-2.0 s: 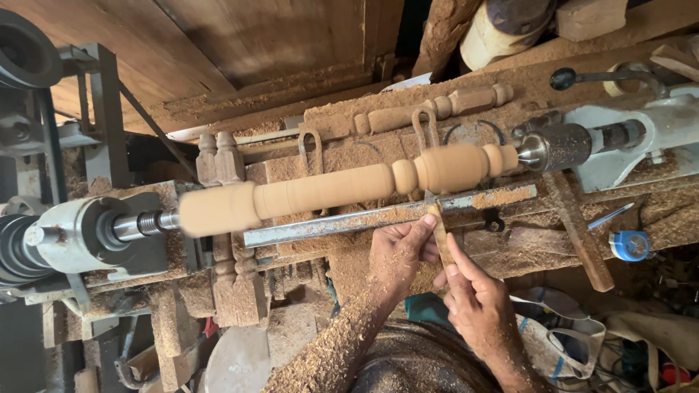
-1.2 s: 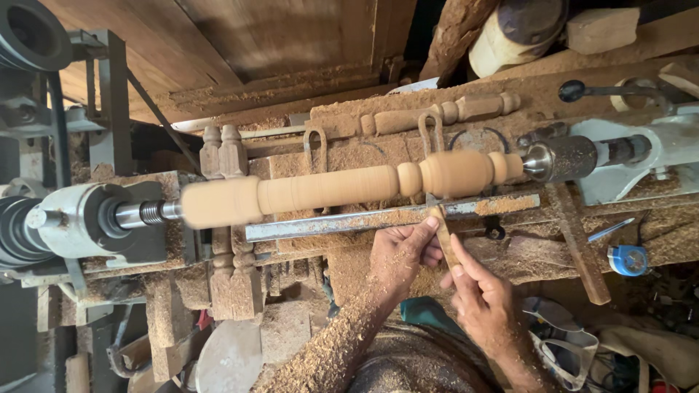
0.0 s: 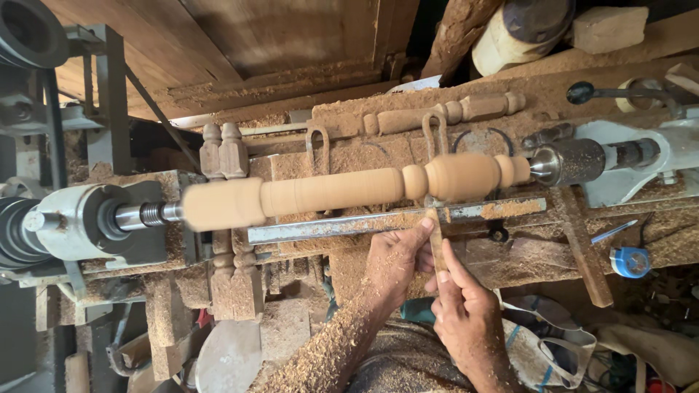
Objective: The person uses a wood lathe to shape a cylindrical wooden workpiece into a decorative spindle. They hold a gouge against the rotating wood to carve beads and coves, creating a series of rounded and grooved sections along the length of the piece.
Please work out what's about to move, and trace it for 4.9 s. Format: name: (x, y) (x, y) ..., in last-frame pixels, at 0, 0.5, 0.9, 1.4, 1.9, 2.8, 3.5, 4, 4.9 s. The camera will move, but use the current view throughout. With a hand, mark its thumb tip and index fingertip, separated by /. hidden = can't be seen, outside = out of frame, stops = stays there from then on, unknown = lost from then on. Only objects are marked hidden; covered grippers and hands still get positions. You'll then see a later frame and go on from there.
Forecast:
flat metal turning chisel: (438, 247) (465, 239) (471, 232) (438, 249) (411, 251) (405, 250) (421, 243) (352, 251) (349, 250)
left hand: (426, 221)/(437, 243) (440, 221)/(452, 237) (445, 219)/(462, 234) (418, 239)/(429, 256) (398, 227)/(407, 243) (397, 224)/(405, 237) (402, 220)/(410, 235) (332, 228)/(343, 239) (335, 223)/(345, 240)
right hand: (439, 277)/(441, 244) (487, 267)/(474, 239) (497, 253)/(480, 229) (459, 287)/(450, 252) (414, 286)/(416, 252) (402, 282)/(411, 249) (434, 276)/(430, 243) (365, 285)/(360, 249) (350, 282)/(356, 251)

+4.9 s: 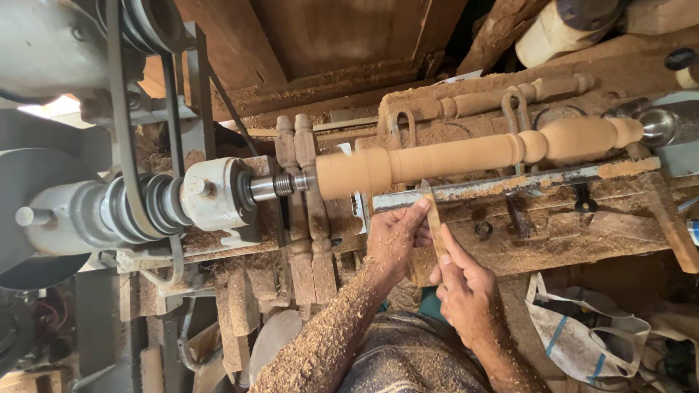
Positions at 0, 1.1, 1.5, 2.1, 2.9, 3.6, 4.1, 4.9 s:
left hand: (422, 203)/(430, 220) (423, 203)/(432, 218) (421, 201)/(430, 216) (416, 207)/(424, 220) (416, 210)/(423, 229) (416, 207)/(422, 225) (415, 212)/(422, 231) (416, 212)/(422, 232)
right hand: (443, 259)/(442, 231) (454, 259)/(449, 227) (456, 255)/(449, 224) (449, 260)/(444, 230) (437, 273)/(436, 243) (434, 268)/(435, 238) (439, 273)/(437, 242) (433, 275)/(434, 245)

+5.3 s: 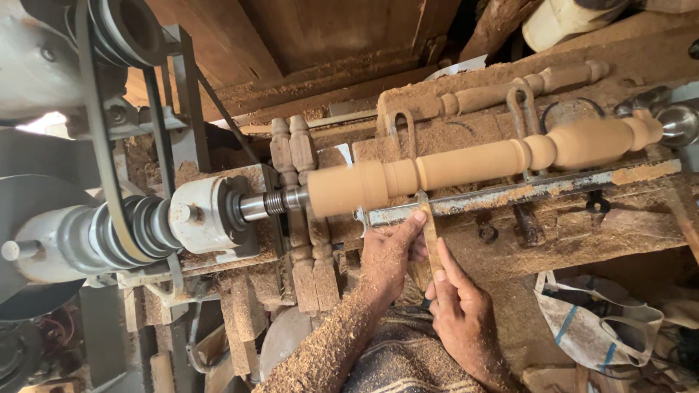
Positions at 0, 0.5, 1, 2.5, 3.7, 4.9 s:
flat metal turning chisel: (431, 238) (441, 233) (466, 220) (423, 236) stops
left hand: (419, 216)/(425, 234) (423, 211)/(432, 223) (435, 205)/(449, 215) (406, 210)/(418, 229) (401, 210)/(412, 227) (399, 210)/(410, 225)
right hand: (437, 278)/(440, 245) (452, 271)/(448, 238) (494, 246)/(478, 216) (435, 268)/(430, 237) (426, 272)/(425, 239) (437, 266)/(431, 235)

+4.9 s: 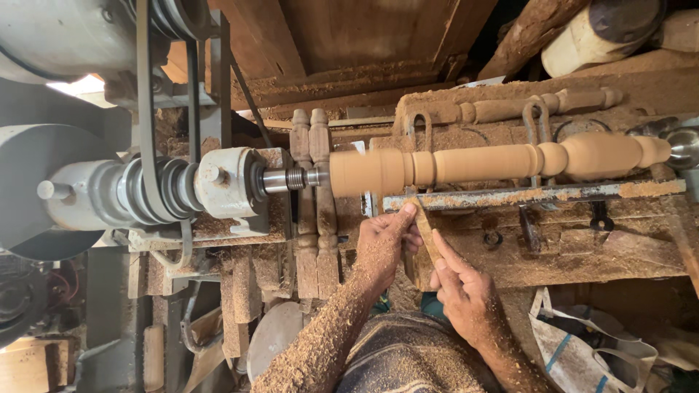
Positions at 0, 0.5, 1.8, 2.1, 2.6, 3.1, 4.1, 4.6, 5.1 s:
flat metal turning chisel: (427, 235) (431, 233) (422, 237) (422, 237) (419, 235) (391, 243) (422, 234) (423, 236) (395, 232)
left hand: (408, 208)/(417, 225) (408, 209)/(419, 223) (410, 213)/(415, 234) (411, 211)/(415, 234) (419, 218)/(423, 245) (396, 222)/(398, 239) (436, 273)/(440, 281) (433, 268)/(438, 279) (393, 267)/(400, 277)
right hand: (439, 266)/(436, 237) (447, 262)/(441, 233) (427, 275)/(429, 245) (425, 275)/(428, 244) (424, 271)/(428, 240) (387, 265)/(400, 224) (418, 217)/(421, 198) (419, 212)/(420, 195) (408, 214)/(407, 197)

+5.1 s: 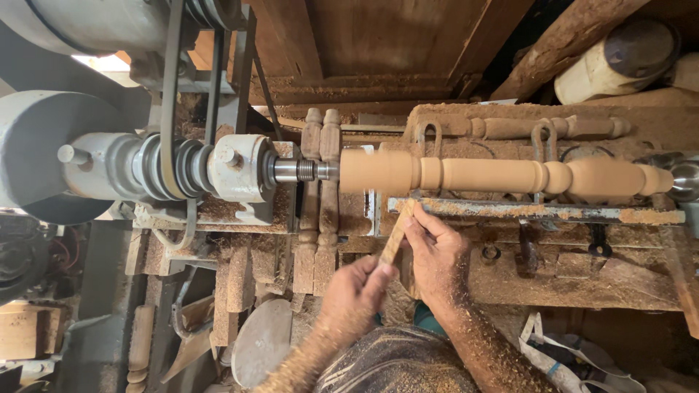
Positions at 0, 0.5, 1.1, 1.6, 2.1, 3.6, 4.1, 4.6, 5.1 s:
flat metal turning chisel: (395, 237) (381, 224) (444, 247) (436, 244) (441, 247) (427, 245) (458, 240) (429, 245) (430, 244)
left hand: (390, 271)/(395, 281) (363, 243)/(372, 261) (424, 241)/(430, 245) (426, 218)/(434, 236) (428, 217)/(436, 240) (419, 214)/(425, 238) (432, 213)/(444, 229) (419, 216)/(426, 236) (418, 213)/(426, 235)
right hand: (410, 220)/(410, 204) (404, 215)/(404, 196) (447, 261)/(435, 256) (441, 283)/(444, 251) (449, 284)/(449, 254) (429, 284)/(434, 254) (483, 269)/(469, 243) (436, 290)/(440, 256) (436, 282)/(437, 254)

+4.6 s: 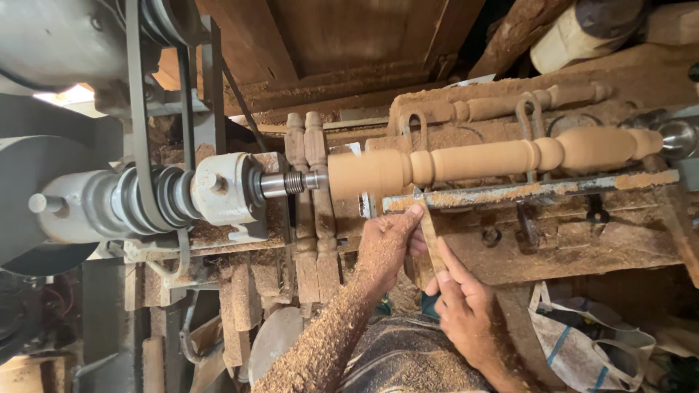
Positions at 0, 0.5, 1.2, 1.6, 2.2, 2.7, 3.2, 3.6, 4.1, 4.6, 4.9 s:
flat metal turning chisel: (430, 236) (431, 235) (430, 233) (457, 224) (445, 236) (441, 249) (432, 233) (426, 230) (389, 215) (423, 240) (431, 228)
left hand: (415, 208)/(426, 227) (414, 205)/(425, 226) (415, 205)/(423, 227) (428, 202)/(443, 218) (425, 213)/(437, 232) (441, 243)/(440, 261) (441, 264)/(446, 281) (435, 257)/(440, 273) (379, 237)/(382, 255) (435, 269)/(439, 285) (440, 261)/(447, 273)
right hand: (443, 280)/(442, 245) (442, 272)/(439, 243) (443, 273)/(440, 244) (484, 247)/(471, 225) (464, 265)/(451, 240) (475, 241)/(473, 216) (433, 216)/(435, 196) (429, 215)/(430, 196) (415, 210)/(410, 192) (432, 236)/(428, 206) (432, 234)/(435, 200)

